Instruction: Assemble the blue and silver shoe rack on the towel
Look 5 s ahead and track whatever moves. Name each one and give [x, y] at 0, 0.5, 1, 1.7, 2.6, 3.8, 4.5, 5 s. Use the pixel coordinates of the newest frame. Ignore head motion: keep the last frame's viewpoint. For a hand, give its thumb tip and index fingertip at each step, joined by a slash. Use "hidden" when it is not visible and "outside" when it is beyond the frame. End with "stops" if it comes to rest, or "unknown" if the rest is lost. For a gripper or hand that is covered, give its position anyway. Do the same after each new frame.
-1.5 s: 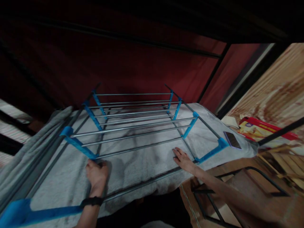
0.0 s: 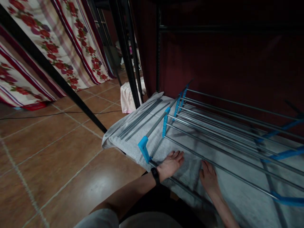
silver metal rod: [148, 121] [148, 121] [148, 121] [148, 121] [150, 119] hidden hidden [226, 205]
left hand: [180, 164]/[184, 160] [180, 178]/[182, 171] [154, 188]/[156, 190] [136, 137]/[139, 131] [141, 131]/[143, 127] unknown
right hand: [202, 171]/[200, 161] [201, 172]/[201, 163] [202, 172]/[201, 163] [203, 173]/[201, 163] [202, 171]/[201, 163] [201, 170]/[199, 162] [203, 171]/[200, 163] [224, 185]/[221, 182]

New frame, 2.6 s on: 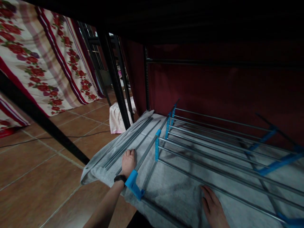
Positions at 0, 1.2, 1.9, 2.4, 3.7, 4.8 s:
silver metal rod: [142, 142] hidden hidden outside [205, 197] [215, 190]
right hand: [204, 199]/[201, 188] [203, 199]/[199, 187] [205, 200]/[200, 189] [231, 218]/[227, 214] [223, 209]/[216, 200] [231, 206]/[226, 198]

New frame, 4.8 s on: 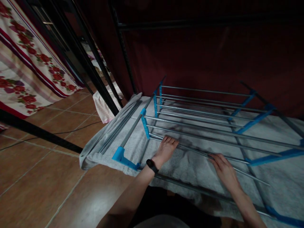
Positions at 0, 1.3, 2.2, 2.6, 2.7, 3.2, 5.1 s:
silver metal rod: [198, 152] [198, 147] [187, 140] [191, 138] [192, 138] [200, 140] [194, 139]
left hand: [173, 147]/[178, 145] [169, 143]/[177, 140] [167, 136]/[173, 135] [179, 139]/[180, 135] [184, 141]/[185, 136] [198, 142]/[200, 141] [228, 150]/[234, 150]
right hand: [211, 161]/[208, 156] [209, 154]/[205, 150] [205, 145]/[202, 141] [205, 145]/[202, 141] [205, 144]/[202, 141] [212, 147]/[208, 142] unknown

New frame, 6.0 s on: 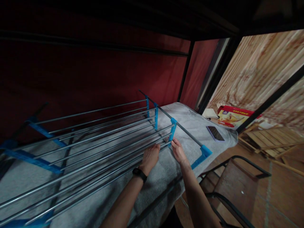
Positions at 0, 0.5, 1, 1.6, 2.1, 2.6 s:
left hand: [157, 150]/[160, 150] [169, 144]/[171, 141] stops

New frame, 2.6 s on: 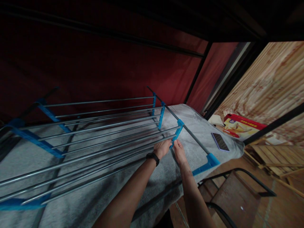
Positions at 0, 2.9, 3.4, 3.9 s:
left hand: [171, 144]/[173, 142] [130, 162]/[132, 158] [127, 170]/[134, 159] [135, 167]/[138, 163]

